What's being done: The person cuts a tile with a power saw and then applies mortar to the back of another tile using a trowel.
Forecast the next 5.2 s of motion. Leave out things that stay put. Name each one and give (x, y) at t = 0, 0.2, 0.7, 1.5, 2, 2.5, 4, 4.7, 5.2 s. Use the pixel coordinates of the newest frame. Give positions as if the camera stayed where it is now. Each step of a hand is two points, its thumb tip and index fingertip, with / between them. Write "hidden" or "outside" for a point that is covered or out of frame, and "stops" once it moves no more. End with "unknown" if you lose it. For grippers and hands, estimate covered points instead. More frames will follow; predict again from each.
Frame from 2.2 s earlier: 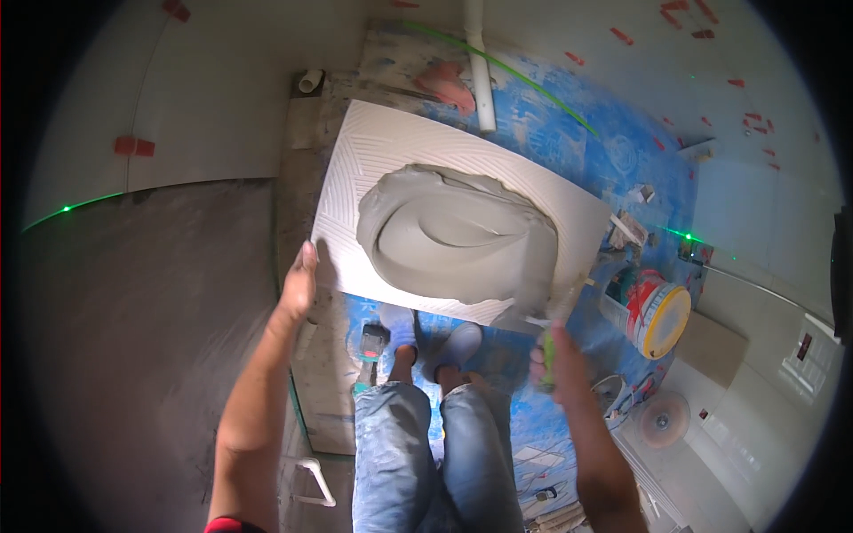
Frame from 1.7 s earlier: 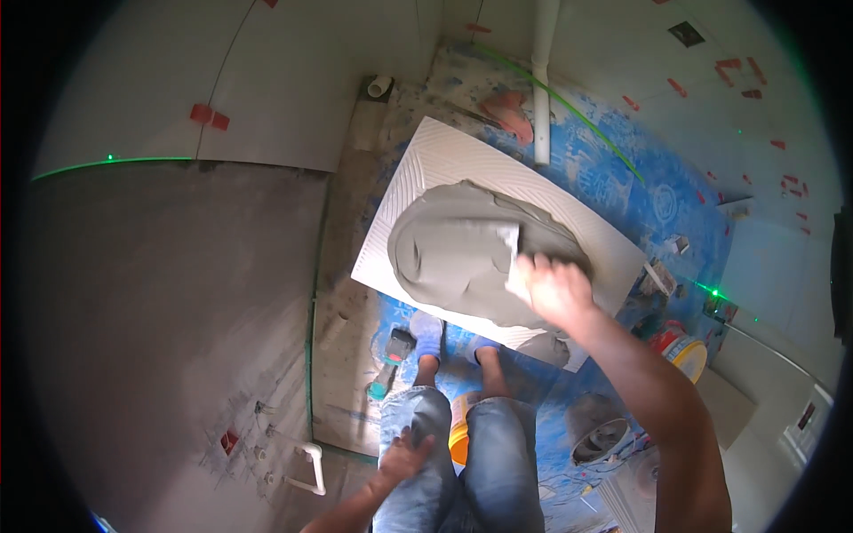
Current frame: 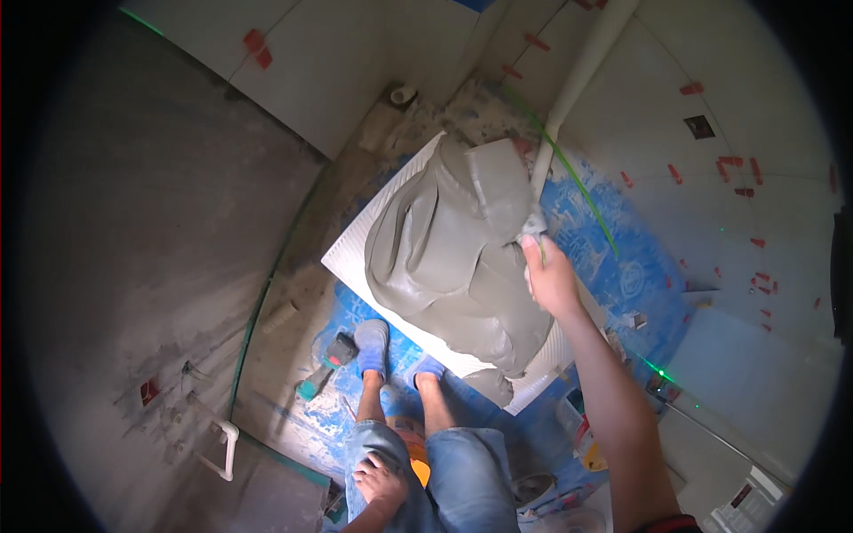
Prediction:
trowel with green handle: (522, 216) (483, 259) (477, 226) (452, 175) (405, 260) (425, 245) (520, 402) (537, 343) (531, 306)
left hand: (403, 472)/(368, 455) (412, 467)/(380, 451) (392, 458)/(368, 443) (386, 454)/(366, 437) (380, 455)/(362, 440) (381, 456)/(364, 441) (363, 443)/(344, 424) (362, 444)/(342, 423) (356, 439)/(336, 417)
right hand: (527, 227)/(534, 238) (501, 250)/(487, 279) (477, 243)/(497, 253) (452, 208)/(482, 201) (412, 280)/(439, 283) (431, 267)/(439, 288) (505, 432)/(519, 432) (522, 355)/(516, 365) (511, 334)/(515, 348)

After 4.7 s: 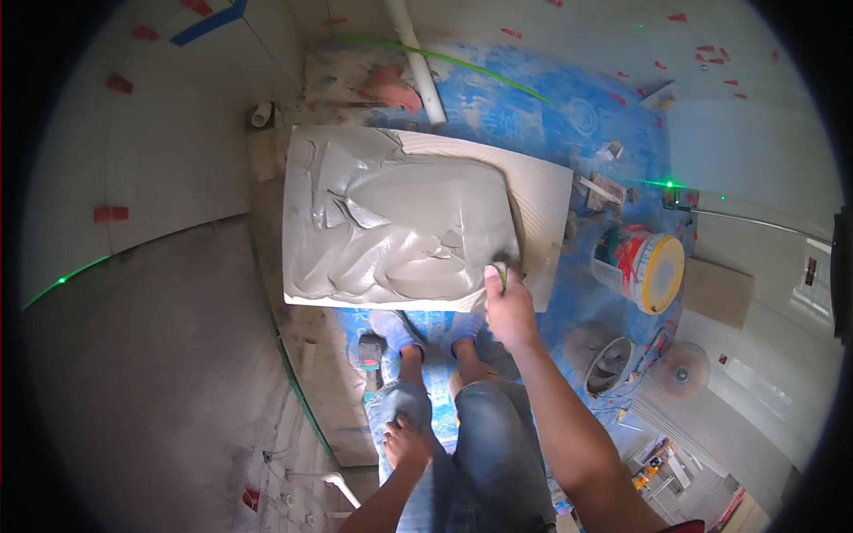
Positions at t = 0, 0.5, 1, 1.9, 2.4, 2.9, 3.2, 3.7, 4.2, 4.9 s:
trowel with green handle: (496, 248) (466, 219) (530, 246) (500, 227) (448, 182) (581, 175) (466, 190) (504, 161) (422, 219) (477, 279)
right hand: (487, 270)/(492, 279) (463, 258)/(479, 265) (521, 277)/(528, 287) (497, 258)/(505, 261) (454, 212)/(453, 228) (581, 198)/(585, 202) (481, 220)/(476, 235) (497, 186)/(496, 202) (419, 257)/(430, 256) (474, 322)/(480, 323)

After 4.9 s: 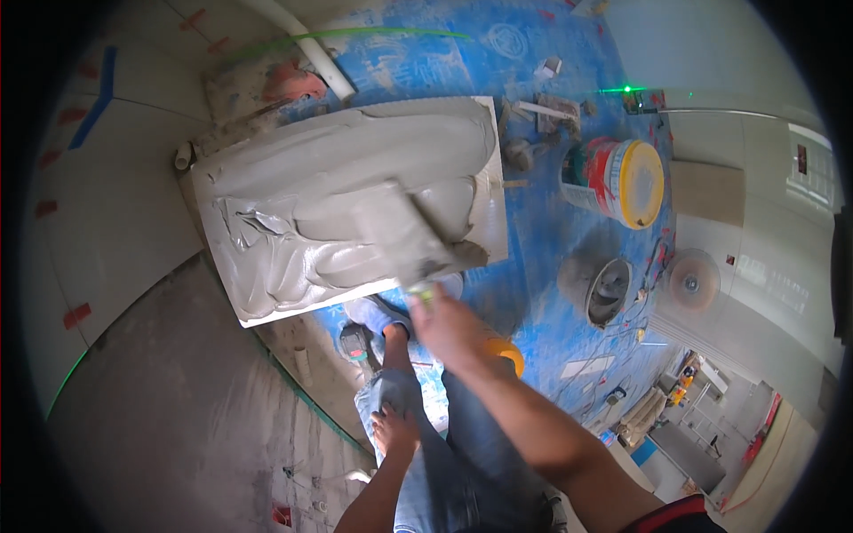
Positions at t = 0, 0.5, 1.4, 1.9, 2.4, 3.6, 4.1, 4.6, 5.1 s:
trowel with green handle: (411, 249) (307, 314) (492, 258) (508, 278) (527, 260) (452, 283) (463, 306) (315, 335) (381, 290)
left hand: (409, 413)/(386, 407) (395, 422)/(368, 403) (412, 415)/(385, 408) (417, 411)/(391, 407) (417, 414)/(392, 406) (423, 415)/(397, 412) (430, 413)/(406, 411) (399, 426)/(373, 422) (415, 413)/(390, 410)
right hand: (417, 297)/(429, 294) (314, 363)/(333, 353) (498, 294)/(487, 303) (518, 320)/(506, 325) (531, 269)/(519, 282) (484, 313)/(486, 298) (483, 353)/(487, 345) (317, 397)/(325, 403) (403, 344)/(416, 326)

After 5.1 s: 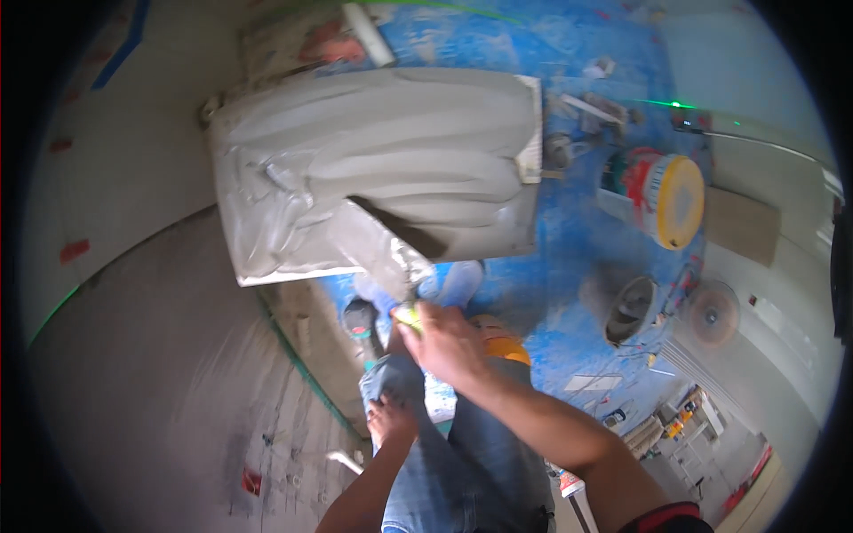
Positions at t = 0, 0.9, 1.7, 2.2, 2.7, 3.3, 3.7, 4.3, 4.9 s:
trowel with green handle: (391, 264) (511, 278) (486, 94) (471, 84) (530, 150) (595, 152) (545, 146) (563, 113) (532, 223)
left hand: (408, 402)/(383, 394) (401, 400)/(377, 389) (401, 399)/(374, 390) (410, 402)/(384, 393) (408, 398)/(382, 389) (415, 399)/(387, 391) (427, 408)/(400, 401) (436, 412)/(410, 407) (431, 414)/(405, 408)
right hand: (405, 327)/(422, 310) (513, 328)/(507, 336) (450, 73)/(435, 71) (423, 76)/(414, 87) (502, 196)/(491, 203) (609, 221)/(613, 207) (600, 173)/(586, 152) (597, 152)/(593, 133) (571, 265)/(564, 247)

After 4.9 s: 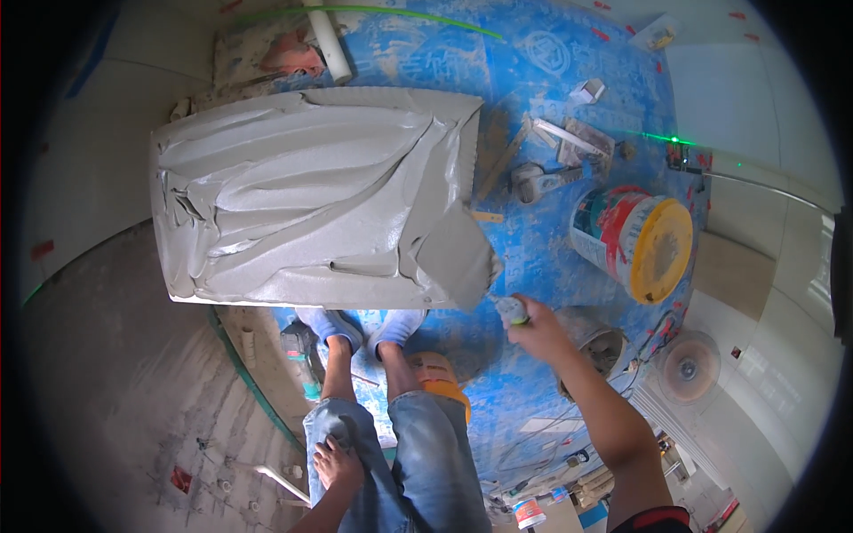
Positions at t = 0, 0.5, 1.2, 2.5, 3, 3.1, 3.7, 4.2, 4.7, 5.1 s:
trowel with green handle: (469, 270) (505, 299) (262, 314) (355, 315) (226, 284) (268, 264) (179, 244) (399, 198) (226, 202) (382, 238)
left hand: (351, 450)/(327, 440) (349, 448)/(325, 436) (319, 438)/(297, 422) (323, 434)/(305, 420) (334, 441)/(312, 421) (315, 430)/(299, 417) (318, 433)/(298, 418) (318, 428)/(301, 414) (318, 430)/(299, 414) (306, 428)/(290, 414)
right hand: (508, 324)/(505, 301) (522, 351)/(522, 342) (265, 364)/(291, 359) (349, 382)/(371, 378) (223, 336)/(250, 332) (267, 330)/(297, 320) (167, 298)/(185, 296) (396, 217)/(390, 239) (208, 265)/(232, 246) (378, 260)/(370, 271)

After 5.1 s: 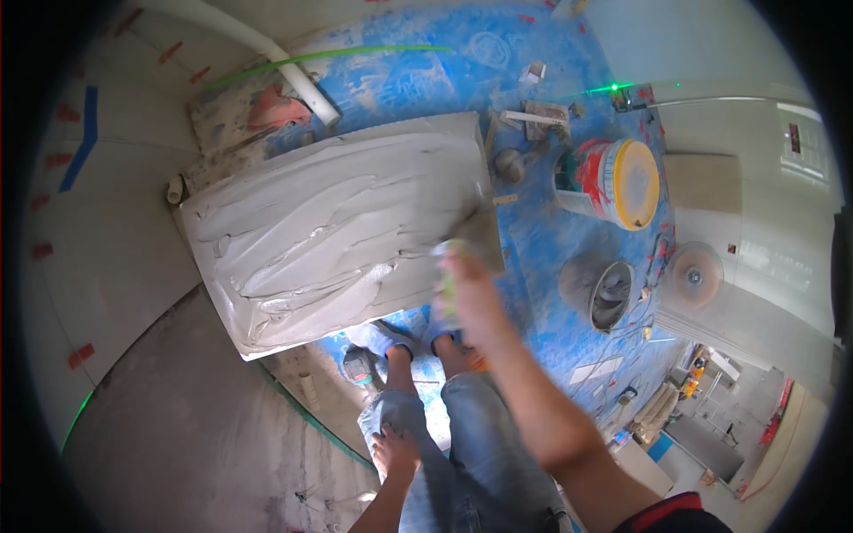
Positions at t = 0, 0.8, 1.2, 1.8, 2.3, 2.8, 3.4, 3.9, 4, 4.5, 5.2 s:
trowel with green handle: (446, 233) (375, 299) (452, 292) (283, 366) (494, 297) (525, 291) (626, 328) hidden hidden hidden hidden
left hand: (406, 433)/(385, 428) (421, 434)/(395, 426) (412, 432)/(389, 427) (419, 432)/(394, 427) (410, 432)/(389, 427) (417, 426)/(392, 422) (432, 415)/(403, 410) (371, 371)/(351, 378) (338, 383)/(322, 390) (370, 389)/(363, 393) (411, 317)/(429, 284)
right hand: (451, 250)/(443, 262) (374, 343)/(369, 351) (455, 341)/(469, 334) (288, 424)/(300, 412) (491, 358)/(503, 350) (521, 322)/(514, 331) (636, 355)/(630, 357) unknown

